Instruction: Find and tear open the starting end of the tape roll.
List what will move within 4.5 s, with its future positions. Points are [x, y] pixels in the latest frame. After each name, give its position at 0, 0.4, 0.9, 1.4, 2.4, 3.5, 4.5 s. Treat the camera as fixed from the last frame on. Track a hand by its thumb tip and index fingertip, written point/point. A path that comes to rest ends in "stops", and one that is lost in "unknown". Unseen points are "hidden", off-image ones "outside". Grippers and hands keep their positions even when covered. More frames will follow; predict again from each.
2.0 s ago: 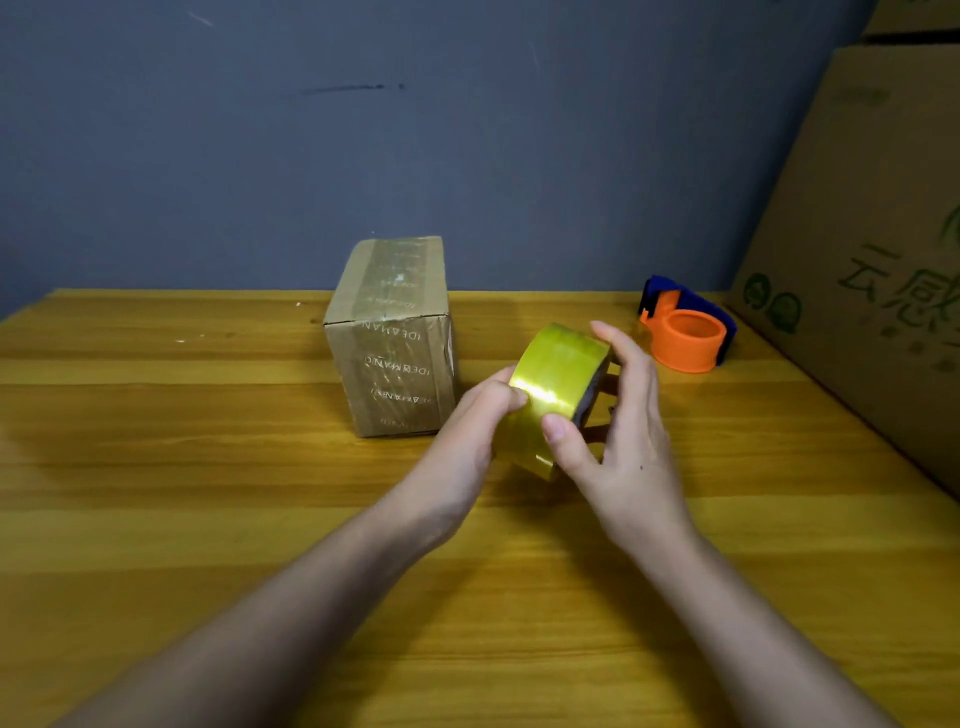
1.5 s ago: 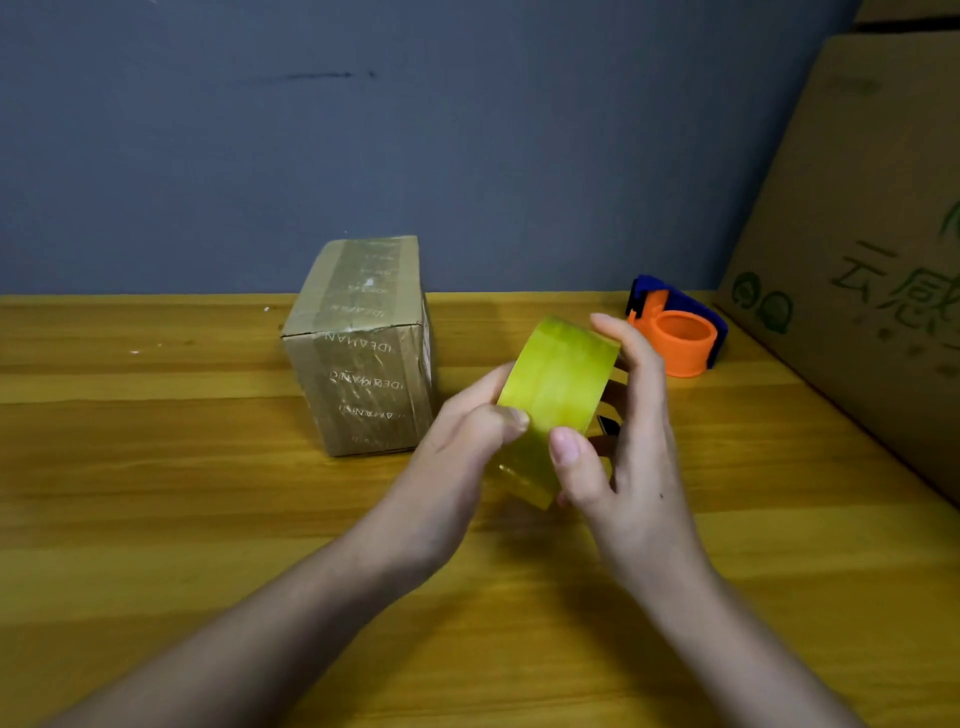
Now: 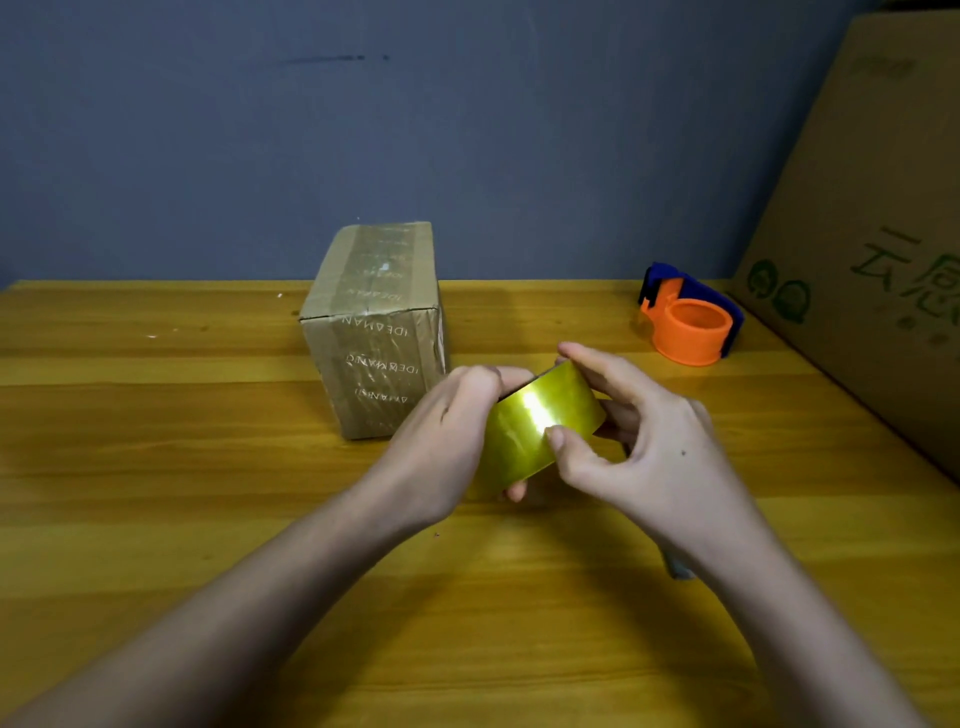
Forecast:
roll of yellowish clear packing tape: [538, 426] [541, 426] [539, 441] [539, 444] [569, 444] [587, 424] [560, 407]
left hand: [506, 382]/[543, 392] [507, 381]/[540, 404] [523, 385]/[574, 397] [519, 415]/[515, 452] [557, 431]/[589, 437] [576, 417]/[596, 415] [549, 408]/[588, 387]
right hand: [547, 445]/[549, 334] [569, 420]/[552, 339] [566, 413]/[537, 374] [579, 396]/[548, 380] [617, 376]/[584, 407] [629, 370]/[579, 399] [574, 395]/[587, 324]

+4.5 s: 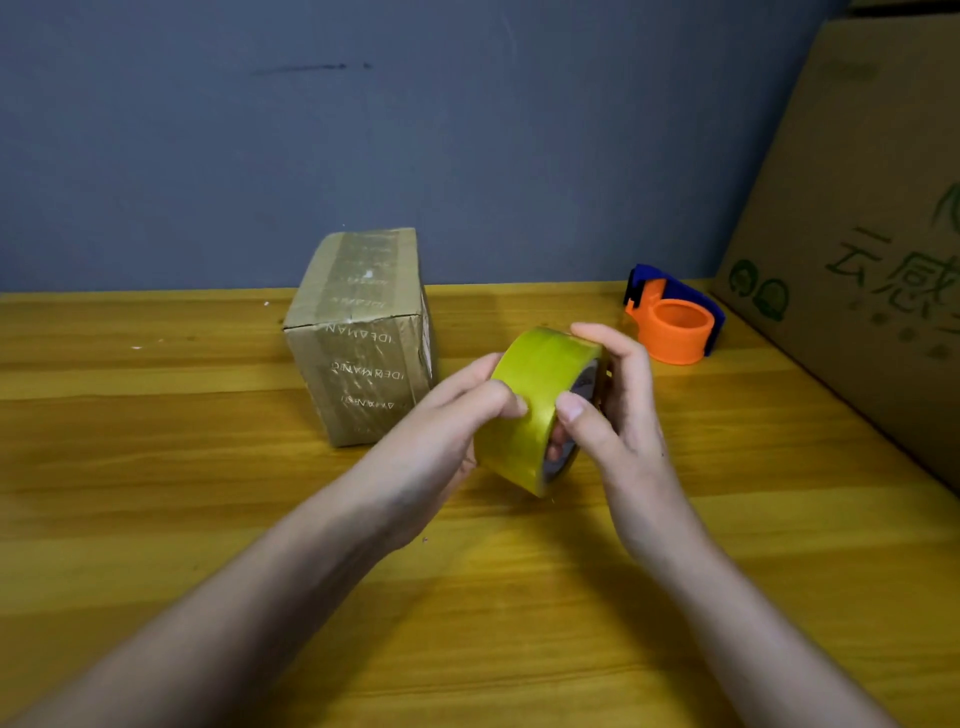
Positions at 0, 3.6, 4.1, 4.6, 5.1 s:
roll of yellowish clear packing tape: [542, 410] hidden [522, 410] [510, 384] [510, 373]

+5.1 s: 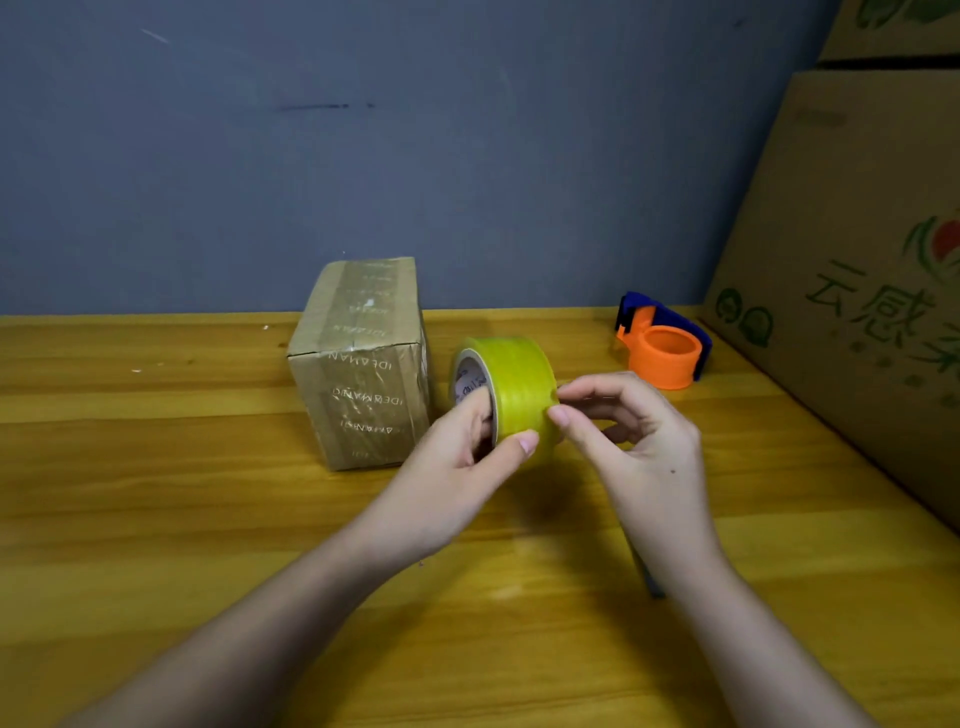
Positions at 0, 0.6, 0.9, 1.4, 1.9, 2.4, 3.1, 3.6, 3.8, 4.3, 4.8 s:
roll of yellowish clear packing tape: [506, 401] [499, 409] [500, 419] [498, 438] [495, 447] [513, 457] [502, 452] [509, 462] [511, 475] [526, 469] [515, 461]
left hand: [534, 434]/[555, 393] [541, 425]/[529, 411] [537, 426]/[532, 414] [543, 443]/[521, 428] [543, 477]/[533, 417] [546, 454]/[555, 434] [560, 473]/[548, 464] [554, 462]/[547, 456] [539, 445]/[550, 459] [554, 431]/[570, 459] [549, 418]/[551, 442]
right hand: [552, 409]/[555, 396] [551, 408]/[557, 399] [544, 411]/[550, 403] [546, 412]/[550, 416] [526, 421]/[539, 419] [550, 399]/[555, 415] [549, 412]/[537, 402] [542, 407]/[549, 416] [545, 402]/[545, 406] [572, 401]/[568, 404] [558, 381]/[553, 386]

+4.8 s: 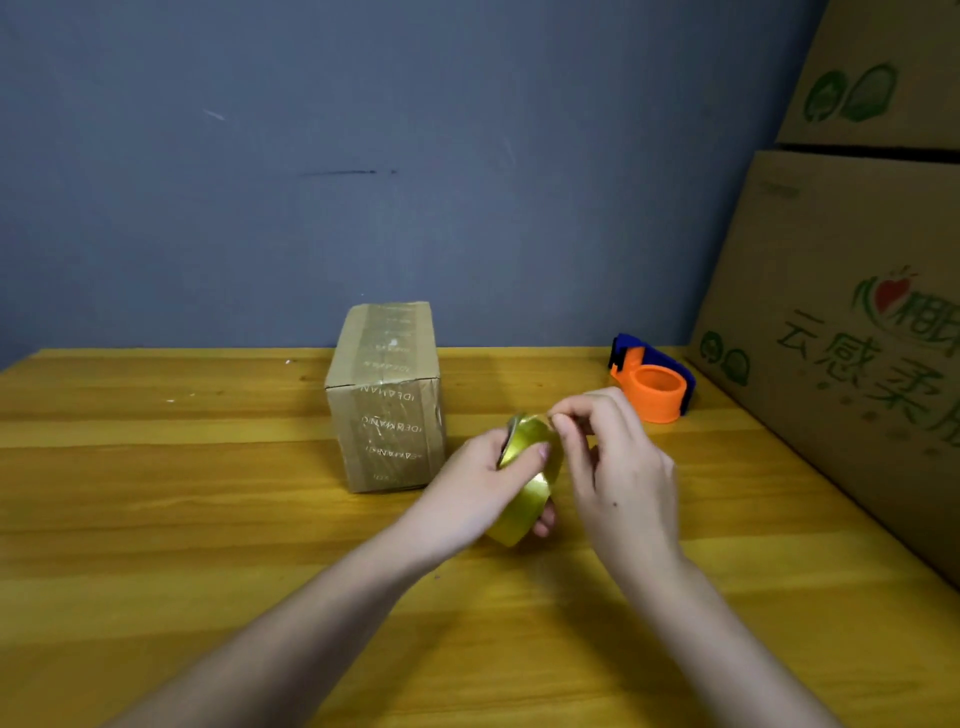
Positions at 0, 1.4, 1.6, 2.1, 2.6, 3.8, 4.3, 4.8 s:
roll of yellowish clear packing tape: [522, 479] [517, 466] [516, 474] [509, 476] [498, 492] [530, 526] [519, 527] [519, 535]
left hand: [551, 442]/[552, 463] [556, 414]/[546, 445] [551, 418]/[542, 457] [550, 482]/[529, 474] [525, 440]/[520, 469] [543, 360]/[535, 342] [538, 351]/[529, 352] [521, 341]/[515, 347]
right hand: [559, 411]/[554, 415] [573, 393]/[580, 402] [569, 375]/[577, 387] [595, 358]/[606, 368] [567, 353]/[575, 367] [545, 344]/[553, 342] [554, 346]/[540, 328] [562, 337]/[569, 324]

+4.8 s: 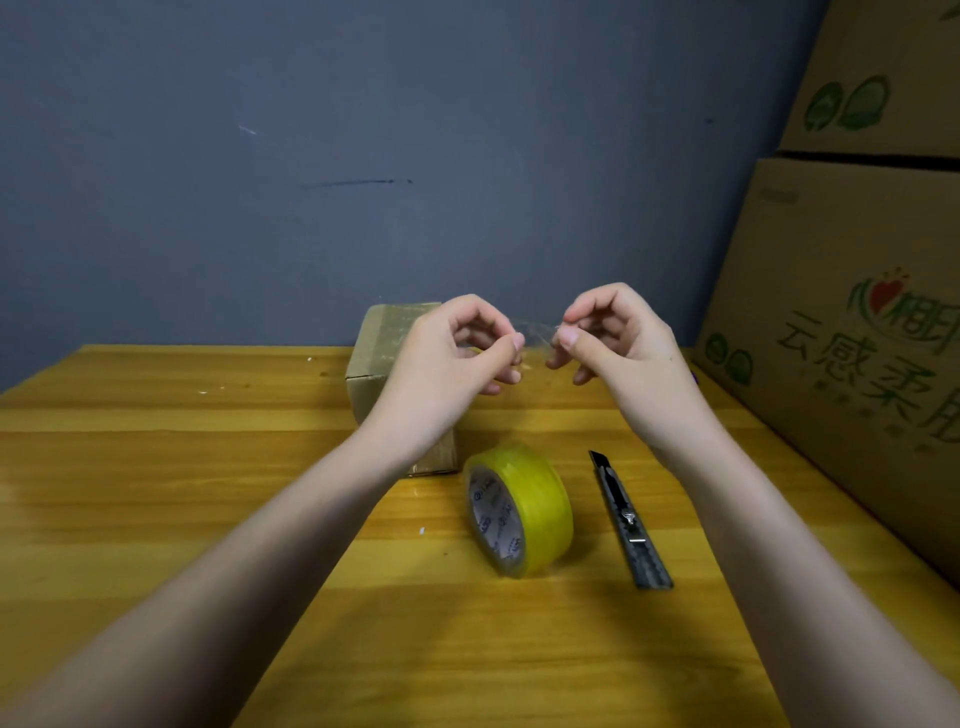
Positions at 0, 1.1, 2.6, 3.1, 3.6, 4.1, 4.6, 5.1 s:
left hand: [522, 334]/[517, 339] [504, 332]/[479, 312] [505, 335]/[473, 312] [509, 323]/[523, 314] [531, 358]/[538, 353] [505, 346]/[519, 347] [514, 364]/[517, 360] [507, 406]/[490, 429]
right hand: [560, 331]/[566, 319] [551, 342]/[567, 322] [545, 357]/[544, 354] [548, 355]/[546, 355] [549, 357]/[546, 356] [552, 354]/[548, 356] [544, 349]/[542, 339] [534, 350]/[536, 359]

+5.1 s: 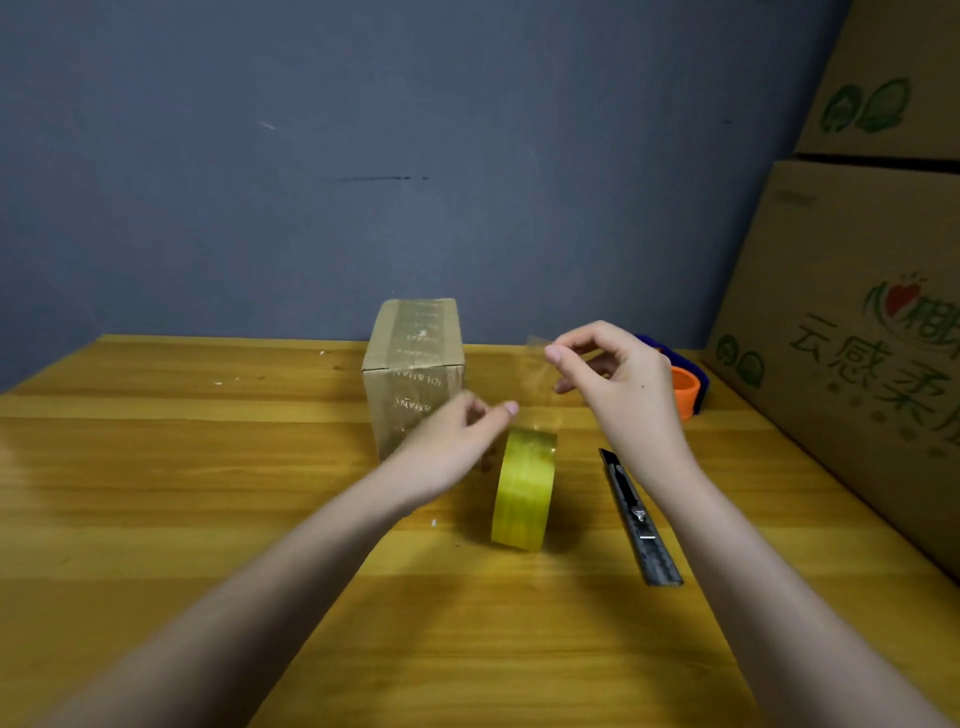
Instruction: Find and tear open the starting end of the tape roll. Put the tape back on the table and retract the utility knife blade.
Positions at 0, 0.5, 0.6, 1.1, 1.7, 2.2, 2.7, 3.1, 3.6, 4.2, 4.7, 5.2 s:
roll of yellowish clear packing tape: [523, 489] [529, 483] [529, 475] [526, 453] [524, 449] [524, 451] [536, 471] [539, 487] [544, 495] [548, 414] [582, 359] [598, 382]
left hand: [522, 401]/[503, 423] [541, 459]/[550, 466] [537, 457]/[547, 462] [550, 454]/[551, 458] [555, 464]/[557, 461] [549, 460]/[530, 474] [566, 488]/[552, 491] [563, 499]/[538, 507] [577, 496]/[556, 506] [586, 436]/[574, 414] [577, 389]/[586, 371] [588, 397]/[599, 376]
right hand: [550, 345]/[552, 355] [566, 344]/[561, 358] [571, 357]/[564, 369] [554, 373]/[549, 385] [541, 388]/[552, 402] [605, 383]/[576, 374] [537, 389]/[502, 421] [522, 413]/[497, 455] [515, 428]/[516, 464] [568, 373]/[560, 379] [607, 361]/[618, 373] [642, 373]/[634, 373]

